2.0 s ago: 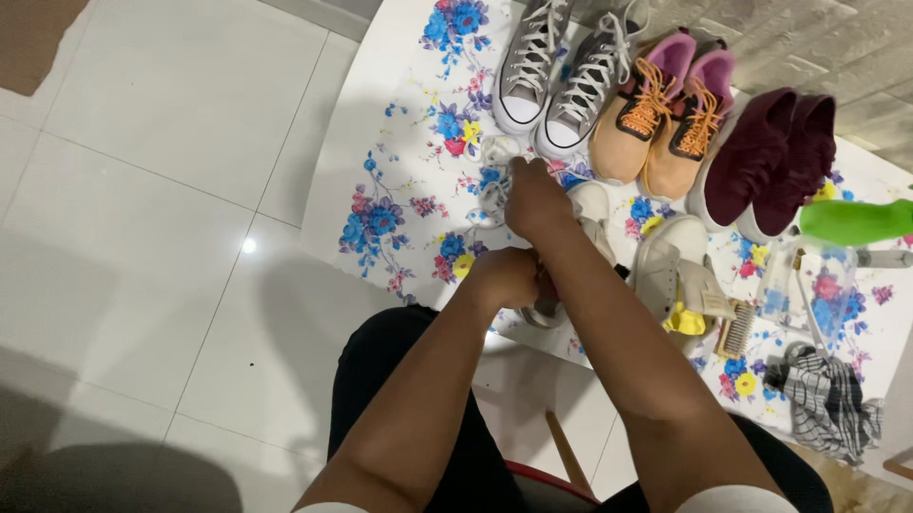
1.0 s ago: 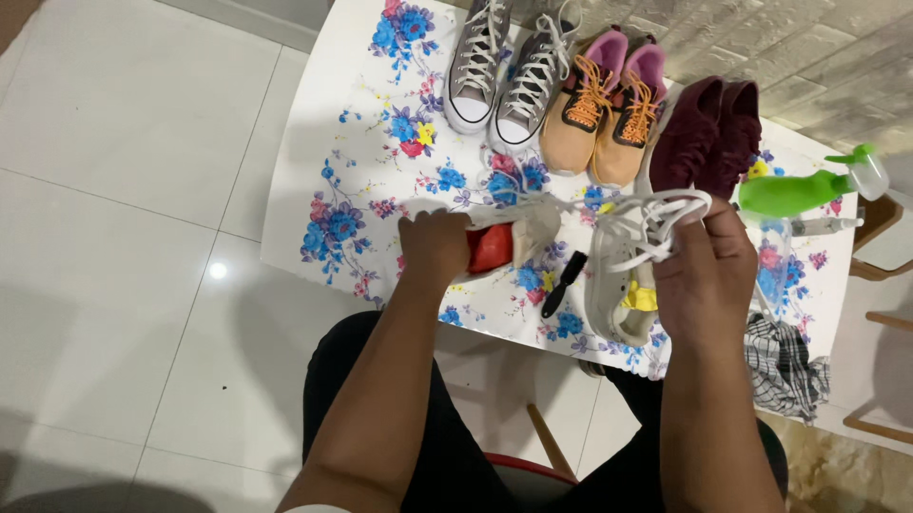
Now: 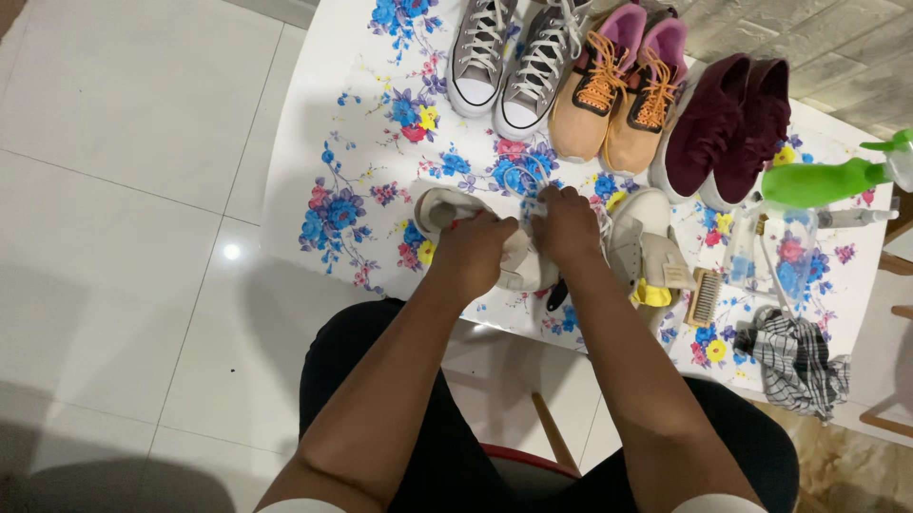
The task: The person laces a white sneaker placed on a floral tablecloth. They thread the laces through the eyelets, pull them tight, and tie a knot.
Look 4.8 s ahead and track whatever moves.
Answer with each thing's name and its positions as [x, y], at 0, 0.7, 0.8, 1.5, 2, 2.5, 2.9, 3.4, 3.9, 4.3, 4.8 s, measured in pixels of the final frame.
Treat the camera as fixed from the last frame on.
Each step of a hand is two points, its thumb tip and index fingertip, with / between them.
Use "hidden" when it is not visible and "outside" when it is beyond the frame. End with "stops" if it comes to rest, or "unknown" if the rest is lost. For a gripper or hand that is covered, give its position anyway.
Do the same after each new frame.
white shoelace: [539, 204] [608, 230] [616, 230] [545, 249] [416, 293] [553, 217] [542, 197] [560, 236] [558, 255] stops
white shoelace: [525, 178] [574, 219] [580, 226] stops
left hand: [500, 254]/[514, 240] [464, 220]/[463, 165] [434, 219]/[412, 180] [328, 234]/[310, 241] [309, 246]/[303, 254] [402, 234]/[389, 225] [501, 238]/[491, 222] [493, 227]/[487, 214] [494, 225]/[467, 201] [489, 213]/[463, 217] [503, 196]/[464, 180]
right hand: [537, 218]/[543, 200] [656, 186]/[653, 186] [668, 189]/[669, 183] [475, 320]/[482, 297] [458, 308]/[461, 313] [558, 226]/[559, 218] [545, 201]/[552, 202] [594, 241]/[584, 198] [536, 282]/[528, 281] [523, 310]/[521, 293] [520, 302]/[525, 303]

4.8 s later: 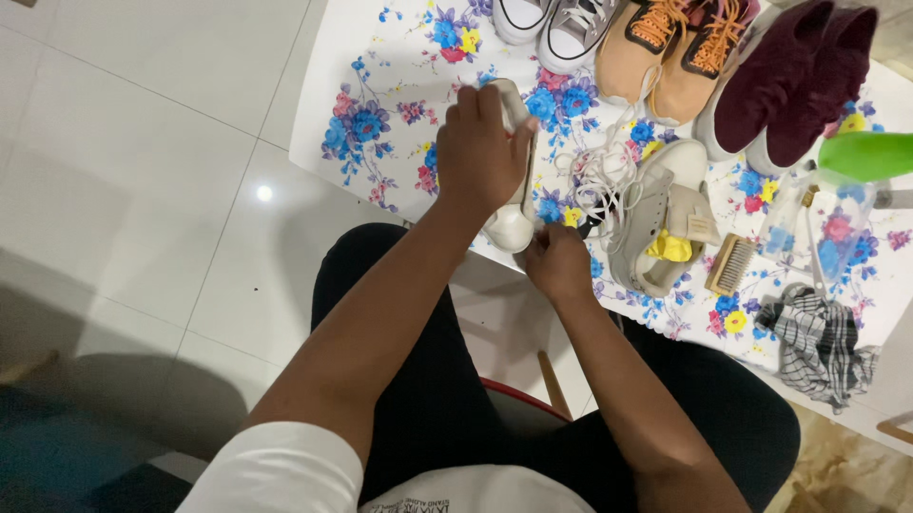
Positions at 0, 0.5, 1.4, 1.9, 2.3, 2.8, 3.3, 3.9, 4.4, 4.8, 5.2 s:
white shoelace: [582, 202] [576, 214] [558, 198] [557, 199] [530, 211] [531, 220] [517, 216] [504, 216] [476, 205] [475, 206] [469, 209]
left hand: [532, 121]/[494, 98] [531, 213]/[495, 191] [515, 206]/[498, 192] [498, 209]/[502, 205] [501, 206]/[502, 208] [514, 212]/[510, 198] [494, 222]/[497, 210] [471, 230]/[469, 185] [471, 212]/[471, 179] [464, 210]/[464, 195] [461, 212]/[455, 205]
right hand: [536, 245]/[541, 247] [555, 222]/[558, 216] [533, 207]/[530, 203] [530, 210]/[536, 206] [526, 215]/[529, 204] [524, 217]/[534, 204] [514, 224]/[511, 207] [499, 214]/[498, 212] [478, 209]/[477, 211] [483, 208]/[477, 196] [474, 217]/[474, 210]

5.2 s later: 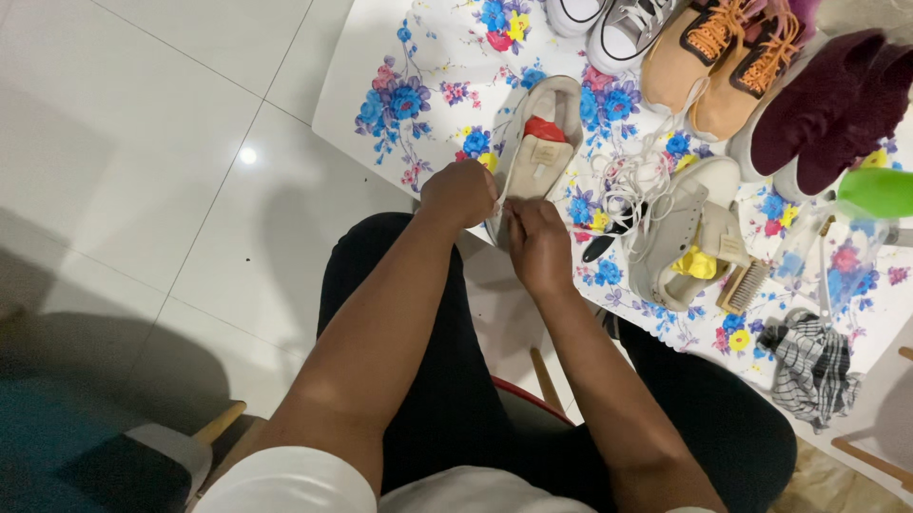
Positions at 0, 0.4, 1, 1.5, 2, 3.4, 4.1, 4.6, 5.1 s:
white sneaker with red stuffing: [538, 157] [537, 156] [539, 155] [541, 155] [531, 161] [613, 152] [594, 169] [580, 175] [592, 180]
white shoelace: [502, 201] [504, 204] [510, 210] [507, 213] [433, 188] [554, 172] [514, 171] [531, 200] [564, 219]
left hand: [493, 204]/[486, 195] [497, 208]/[491, 197] [498, 204]/[489, 196] [497, 204]/[498, 201] [347, 173]/[350, 171] [533, 152]/[536, 159] [556, 190]/[527, 198] [526, 185]/[518, 188] [537, 215]/[544, 204]
right hand: [508, 211]/[508, 203] [513, 210]/[513, 205] [512, 208]/[513, 210] [503, 222]/[517, 204] [500, 240]/[560, 214] [573, 211]/[571, 215] [562, 222]/[560, 228] [545, 225]/[555, 241] [587, 238]/[588, 230]

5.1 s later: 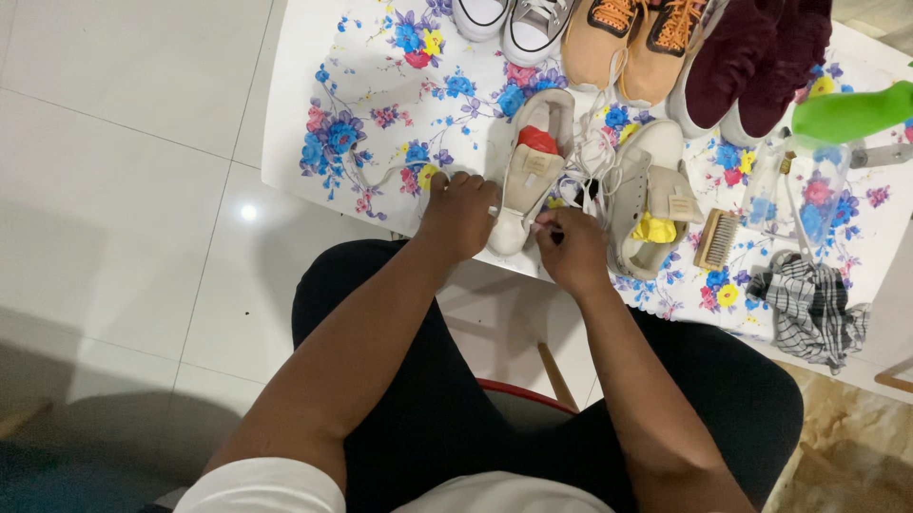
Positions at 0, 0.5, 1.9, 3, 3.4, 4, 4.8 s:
white shoelace: [514, 214] [521, 217] [519, 217] [515, 217] [486, 207] [488, 209] [523, 214]
left hand: [487, 216]/[491, 203] [489, 204]/[487, 206] [496, 205]/[495, 206] [490, 208]/[493, 207] [428, 189]/[423, 188] [438, 185]/[430, 174] [451, 185]/[454, 189]
right hand: [540, 227]/[540, 219] [542, 228]/[540, 222] [536, 211]/[531, 239] [521, 234]/[547, 217] [513, 229]/[547, 207] [547, 228]/[545, 222] [580, 219]/[576, 210]

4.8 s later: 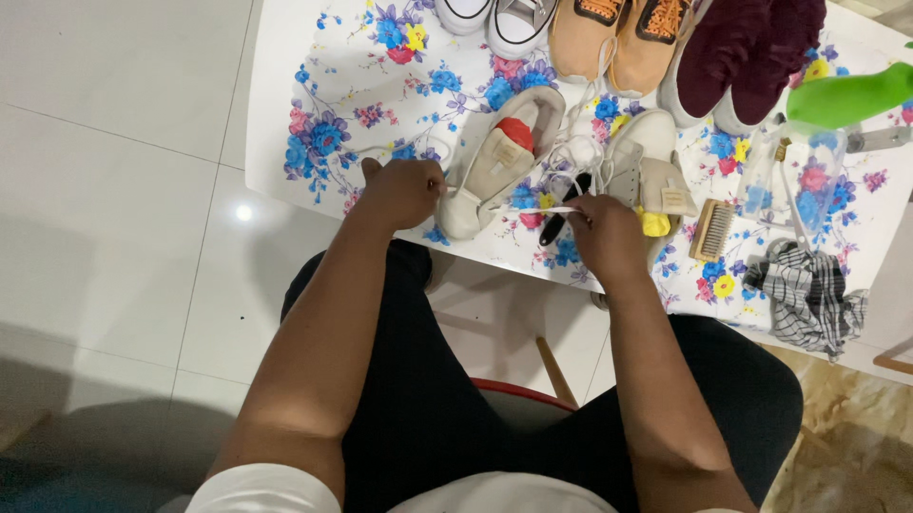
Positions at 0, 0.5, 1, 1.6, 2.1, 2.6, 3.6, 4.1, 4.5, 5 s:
white sneaker with red stuffing: [499, 161] [499, 161] [499, 161] [502, 164] [507, 163] [505, 165] [502, 189] stops
white shoelace: [514, 211] [584, 198] [684, 222] [472, 199] [477, 203] [472, 202] [557, 177] outside hidden hidden
left hand: [439, 184]/[442, 188] [370, 125]/[377, 127] [419, 99]/[443, 93] [449, 168]/[446, 140] [459, 197]/[463, 197] [443, 188]/[447, 193] [468, 100]/[501, 79] outside unknown
right hand: [571, 215]/[567, 205] [765, 149]/[743, 144] [912, 184]/outside [467, 235]/[512, 196] [462, 227]/[538, 179] [464, 226]/[528, 194] [651, 138]/[669, 106] unknown

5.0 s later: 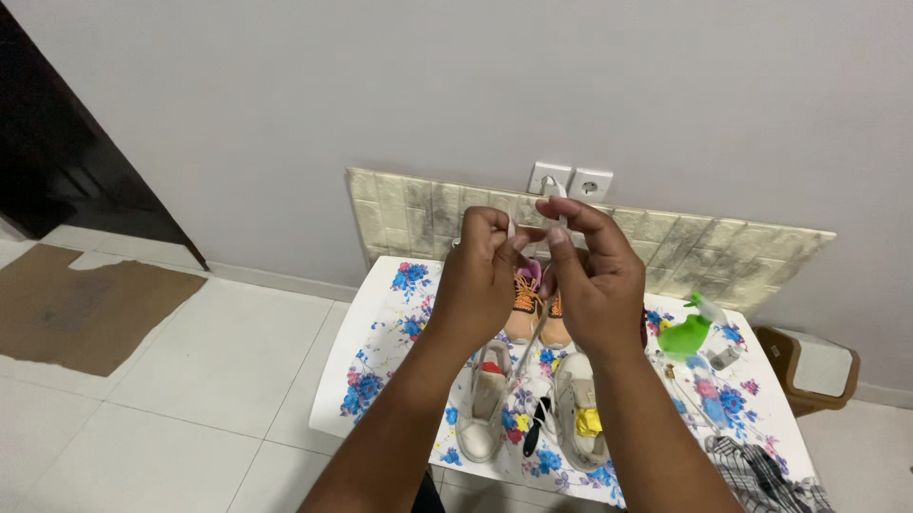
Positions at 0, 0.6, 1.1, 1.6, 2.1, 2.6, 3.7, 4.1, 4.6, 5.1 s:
white shoelace: [542, 264] [549, 235] [547, 241] [535, 268] [542, 282] [535, 269] [474, 428] [474, 428] [455, 419] [478, 424]
left hand: [521, 236]/[512, 228] [550, 240]/[538, 247] [551, 239]/[547, 246] [543, 243]/[534, 240] [542, 310]/[551, 302] [512, 297]/[513, 298] [468, 431]/[462, 426] [465, 424]/[464, 421] [430, 405]/[429, 399] [436, 372]/[440, 371]
right hand: [561, 232]/[558, 204] [550, 244]/[559, 214] [552, 251]/[558, 232] [532, 266]/[537, 252] [548, 261]/[554, 253] [551, 262]/[555, 255] [464, 450]/[497, 455] [469, 445]/[499, 444] [467, 443]/[499, 444] [515, 418]/[523, 417]

